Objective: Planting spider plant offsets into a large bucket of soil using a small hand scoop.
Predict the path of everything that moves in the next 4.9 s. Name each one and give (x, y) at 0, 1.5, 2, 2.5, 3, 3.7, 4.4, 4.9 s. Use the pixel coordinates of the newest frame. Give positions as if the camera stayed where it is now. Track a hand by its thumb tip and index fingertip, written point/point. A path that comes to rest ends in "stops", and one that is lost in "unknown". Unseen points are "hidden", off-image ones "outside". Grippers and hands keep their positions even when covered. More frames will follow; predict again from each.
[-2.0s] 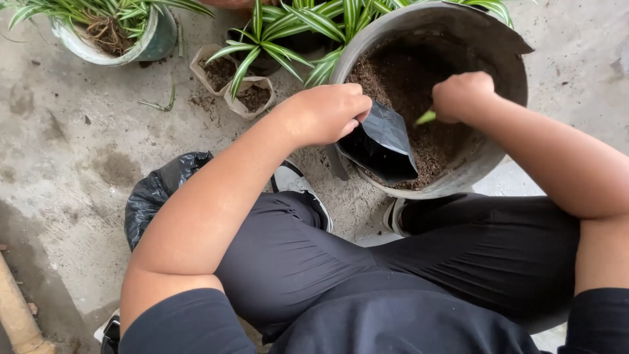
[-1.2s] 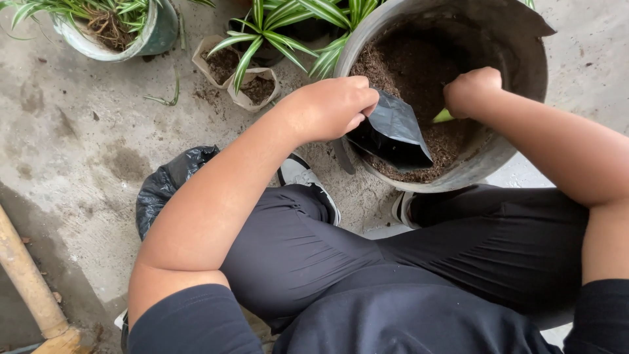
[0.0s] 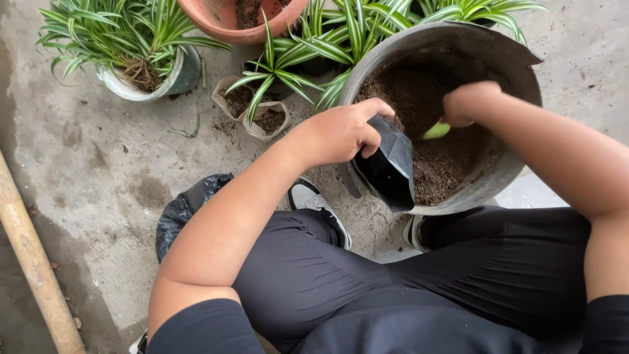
green hand scoop: (436, 131) (432, 101) (435, 102) (467, 89) (441, 139) (400, 132) (454, 93) (434, 109)
black plastic grow bag: (388, 165) (405, 150) (400, 155) (391, 152) (382, 148) (389, 146) (406, 142) (409, 149)
left hand: (362, 136)/(358, 153) (378, 144)/(374, 141) (384, 147)/(364, 147) (368, 144)/(367, 136) (368, 152)/(367, 117) (363, 172)/(373, 121) (370, 157)/(363, 152) (375, 130)/(376, 130)
right hand: (453, 116)/(462, 118) (441, 111)/(445, 106) (451, 111)/(454, 101) (488, 109)/(491, 94) (474, 156)/(469, 140) (430, 144)/(423, 141) (465, 102)/(476, 102) (445, 111)/(450, 117)

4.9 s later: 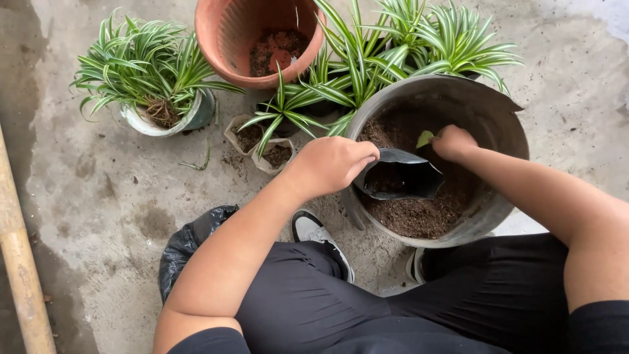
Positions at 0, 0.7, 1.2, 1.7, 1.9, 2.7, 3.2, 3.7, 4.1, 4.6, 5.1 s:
green hand scoop: (425, 140) (421, 124) (447, 113) (412, 164) (396, 176) (372, 179) (395, 174) (430, 148) (442, 128) (426, 119) (419, 126)
black plastic grow bag: (399, 175) (389, 182) (379, 178) (371, 174) (362, 173) (373, 164) (374, 167) stops
left hand: (367, 158)/(368, 158) (338, 151)/(349, 163) (349, 167)/(353, 172) (350, 158)/(356, 153) (349, 156)/(355, 152) (340, 179)/(342, 184) (341, 187)/(341, 191) (351, 173)/(348, 176) (375, 158)/(351, 163) (331, 150)/(353, 167) (327, 152)/(359, 157)
right hand: (434, 141)/(439, 147) (437, 134)/(438, 133) (470, 126)/(468, 128) (447, 171)/(440, 175) (427, 177)/(422, 182) (394, 189)/(390, 182) (412, 179)/(411, 180) (487, 151)/(475, 147) (471, 141)/(472, 137) (440, 127)/(444, 127) (430, 122)/(442, 126)

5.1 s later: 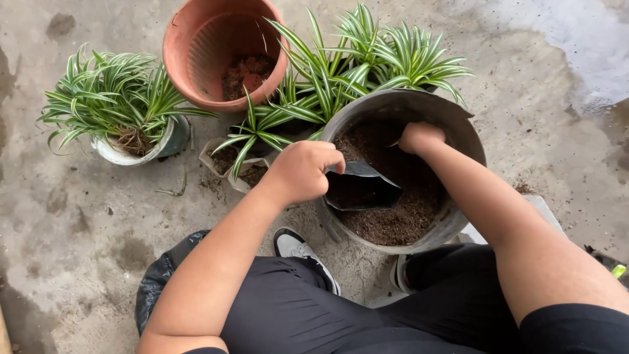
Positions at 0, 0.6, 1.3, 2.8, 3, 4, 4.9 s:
green hand scoop: (395, 144) (382, 136) (394, 138) (368, 193) (370, 189) (358, 186) (363, 193)
left hand: (307, 176)/(338, 178) (320, 160)/(342, 169) (302, 150)/(331, 148) (329, 178)/(345, 177) (330, 179)/(344, 180) (324, 182)/(344, 175) (326, 179)/(344, 170)
right hand: (404, 140)/(416, 142) (396, 140)/(406, 139) (412, 146)/(418, 148) (393, 206)/(396, 199) (393, 199)/(398, 205) (377, 198)/(382, 187) (383, 195)/(388, 187)

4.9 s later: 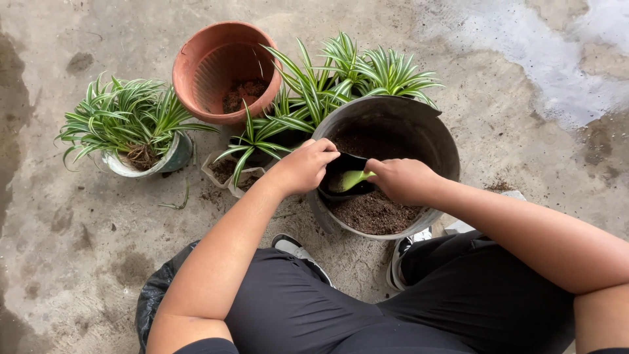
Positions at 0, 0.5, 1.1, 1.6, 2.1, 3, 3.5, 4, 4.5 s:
green hand scoop: (353, 179) (356, 179) (366, 173) (366, 174) (362, 179) (364, 183) (372, 164) (394, 143) (388, 145)
left hand: (320, 165)/(335, 159) (324, 166)/(335, 160) (324, 166)/(334, 160) (326, 168)/(333, 163) (327, 163)/(336, 163) (332, 203)/(336, 205) (334, 182)/(339, 183) (313, 163)/(335, 166) (296, 181)/(321, 183)
right hand: (371, 178)/(374, 173) (373, 179)/(372, 171) (381, 175)/(377, 165) (381, 175)/(376, 165) (376, 178)/(375, 173) (378, 180)/(373, 175) (394, 152)/(390, 152) (408, 150)/(416, 144) (403, 158)/(404, 155)

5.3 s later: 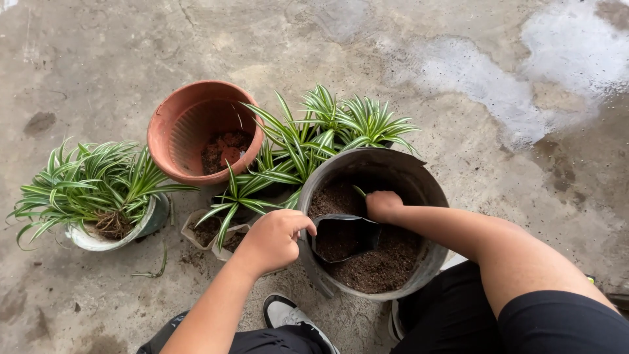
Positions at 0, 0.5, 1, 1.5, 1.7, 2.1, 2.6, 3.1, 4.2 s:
green hand scoop: (360, 191) (363, 201) (368, 193) (388, 191) (391, 191) (382, 190) (360, 211) (337, 224) (358, 219)
black plastic grow bag: (346, 238) (346, 238) (346, 238) (346, 238) (346, 238) (341, 228) (326, 227) (334, 227) (338, 230)
left hand: (281, 237)/(311, 240) (313, 219)/(309, 226) (289, 200)/(303, 208) (310, 236)/(315, 233) (308, 248)/(319, 233) (309, 258)/(320, 250) (299, 253)/(313, 239) (303, 249)/(311, 240) (316, 247)/(321, 241)
right hand: (375, 207)/(378, 210) (375, 205)/(376, 208) (385, 195)/(384, 202) (404, 190)/(417, 205) (411, 186)/(428, 206) (403, 188)/(416, 205) (381, 207)/(384, 214) (356, 229)/(356, 232) (377, 212)/(379, 209)

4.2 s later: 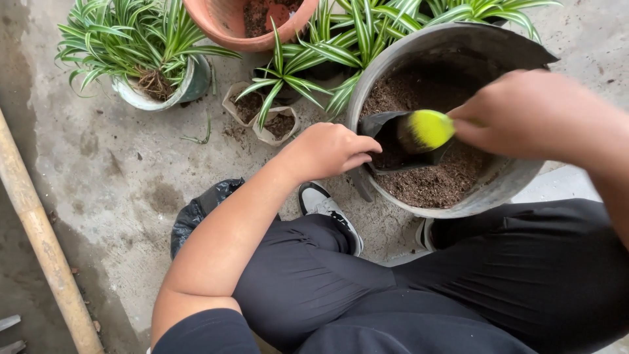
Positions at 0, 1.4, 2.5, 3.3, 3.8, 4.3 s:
green hand scoop: (429, 130) (443, 105) (466, 105) (458, 129) (414, 144) (404, 143)
black plastic grow bag: (398, 143) (411, 147) (385, 161) (379, 148) (382, 149) (388, 148)
left hand: (365, 156)/(372, 149) (360, 118)/(368, 129) (360, 128)/(360, 138) (352, 129)/(372, 130) (356, 123)/(371, 129) (358, 124)/(374, 134)
right hand: (461, 126)/(464, 122) (452, 110)/(457, 113) (488, 118)/(487, 118) (497, 140)/(493, 139) (437, 159)/(444, 157) (434, 150)/(440, 158)

